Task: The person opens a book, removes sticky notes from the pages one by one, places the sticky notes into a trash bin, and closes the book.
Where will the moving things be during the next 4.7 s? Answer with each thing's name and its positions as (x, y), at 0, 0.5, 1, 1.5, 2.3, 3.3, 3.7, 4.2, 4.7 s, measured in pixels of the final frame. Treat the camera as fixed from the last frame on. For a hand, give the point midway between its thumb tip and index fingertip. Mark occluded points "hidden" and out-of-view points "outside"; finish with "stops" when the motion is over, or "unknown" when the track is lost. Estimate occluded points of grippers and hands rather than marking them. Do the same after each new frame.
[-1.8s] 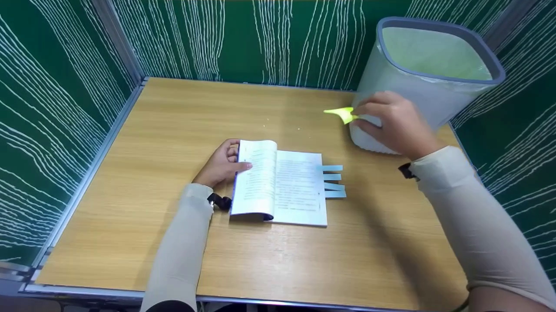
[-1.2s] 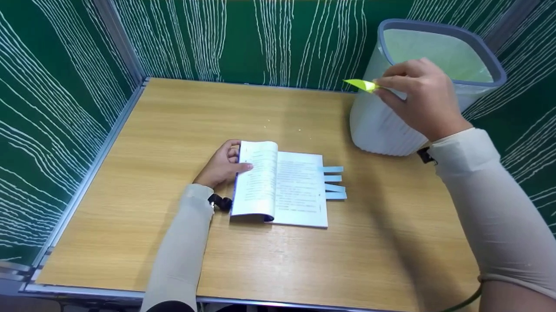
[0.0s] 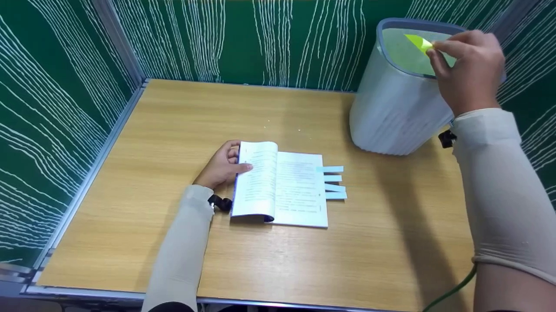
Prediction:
right hand: (445, 43) (440, 51) (441, 52) (441, 52) (403, 89) (340, 163) (341, 169) (342, 170) (341, 164)

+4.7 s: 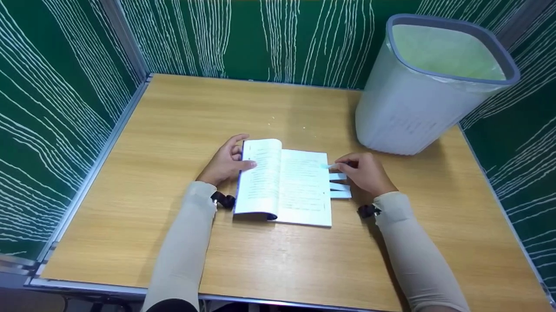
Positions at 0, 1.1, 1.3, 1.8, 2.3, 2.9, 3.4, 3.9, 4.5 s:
light blue sticky tab: (333, 166) (336, 157) (342, 150) (356, 135) (369, 114) (388, 83) (405, 59) (421, 47) (429, 49)
right hand: (346, 163) (353, 156) (359, 151) (374, 136) (387, 116) (407, 84) (426, 60) (443, 48) (449, 52)

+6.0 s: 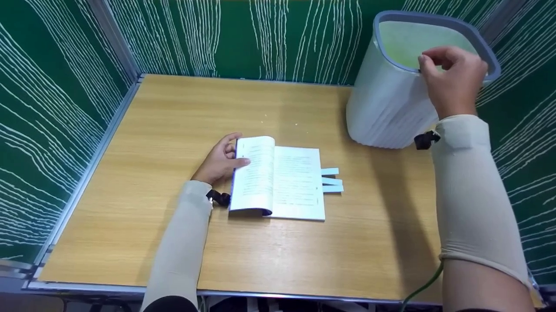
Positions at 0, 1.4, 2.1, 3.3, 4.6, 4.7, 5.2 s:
yellow sticky note: hidden hidden hidden (282, 191) (289, 177) (288, 177) (293, 172)
right hand: (433, 53) (346, 154) (333, 174) (277, 185) (300, 178) (302, 176) (309, 169)

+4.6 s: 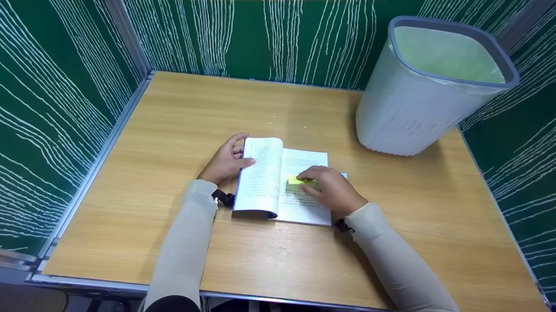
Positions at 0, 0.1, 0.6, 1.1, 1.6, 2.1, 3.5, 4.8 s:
yellow sticky note: (297, 180) (296, 180) (301, 175) (307, 168) (312, 162) (322, 148) (374, 88) (435, 49)
right hand: (308, 182) (310, 180) (318, 174) (325, 166) (331, 160) (342, 144) (396, 88) (461, 49)

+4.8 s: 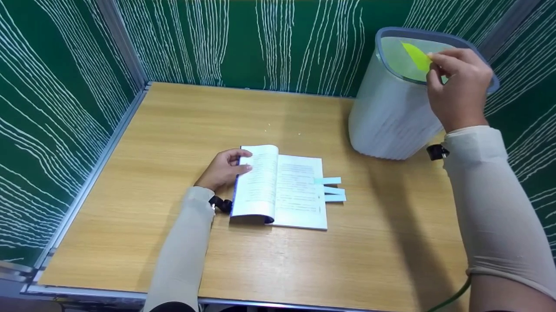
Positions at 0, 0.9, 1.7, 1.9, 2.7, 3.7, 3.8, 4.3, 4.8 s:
right hand: (442, 57) (444, 65) (441, 65) (440, 64) (341, 171) (337, 181) (337, 181) (337, 178) (337, 174)

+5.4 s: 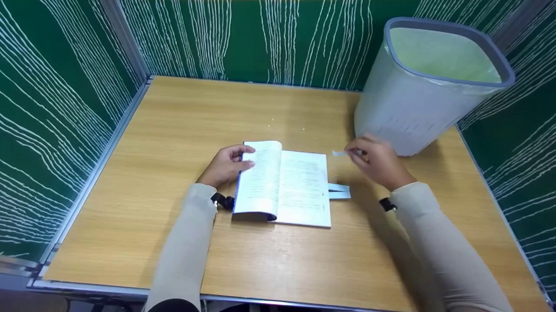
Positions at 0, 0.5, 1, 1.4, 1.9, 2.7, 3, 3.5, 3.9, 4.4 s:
light blue sticky tab: (341, 153) (370, 105) (410, 57) (419, 61) (418, 65) hidden hidden hidden hidden hidden
right hand: (356, 152) (389, 106) (435, 55) (438, 57) (439, 59) (423, 79) (380, 131) (342, 186) stops

